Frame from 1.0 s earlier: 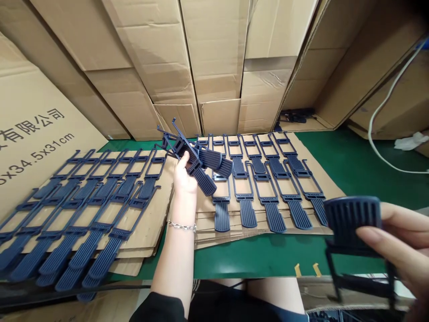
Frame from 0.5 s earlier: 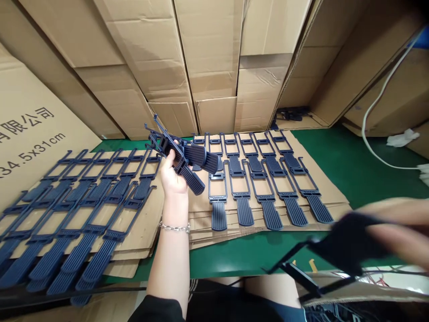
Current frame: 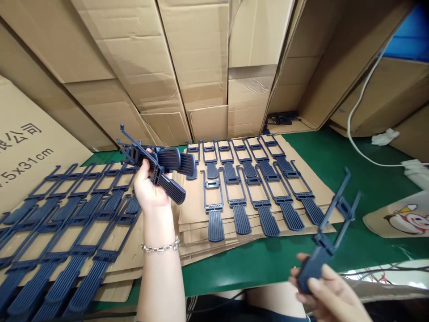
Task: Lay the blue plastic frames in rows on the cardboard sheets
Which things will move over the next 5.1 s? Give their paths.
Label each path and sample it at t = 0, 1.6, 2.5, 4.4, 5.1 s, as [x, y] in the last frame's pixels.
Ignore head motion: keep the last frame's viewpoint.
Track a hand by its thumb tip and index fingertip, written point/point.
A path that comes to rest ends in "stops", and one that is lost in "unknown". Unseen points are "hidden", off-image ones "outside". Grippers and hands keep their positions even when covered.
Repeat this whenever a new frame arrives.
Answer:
blue plastic frame: [326, 241] [190, 210] stops
bunch of blue plastic frames: [156, 164] [142, 171] [210, 186] [322, 162] [326, 152]
left hand: [146, 160]/[142, 149] [132, 163]/[136, 160] [210, 177]/[205, 168] [110, 197]/[111, 188] [167, 174]/[176, 181]
right hand: [303, 274]/[296, 255] [185, 250]/[188, 247] [265, 226]/[276, 181] [323, 152]/[351, 148] [302, 165]/[300, 167]

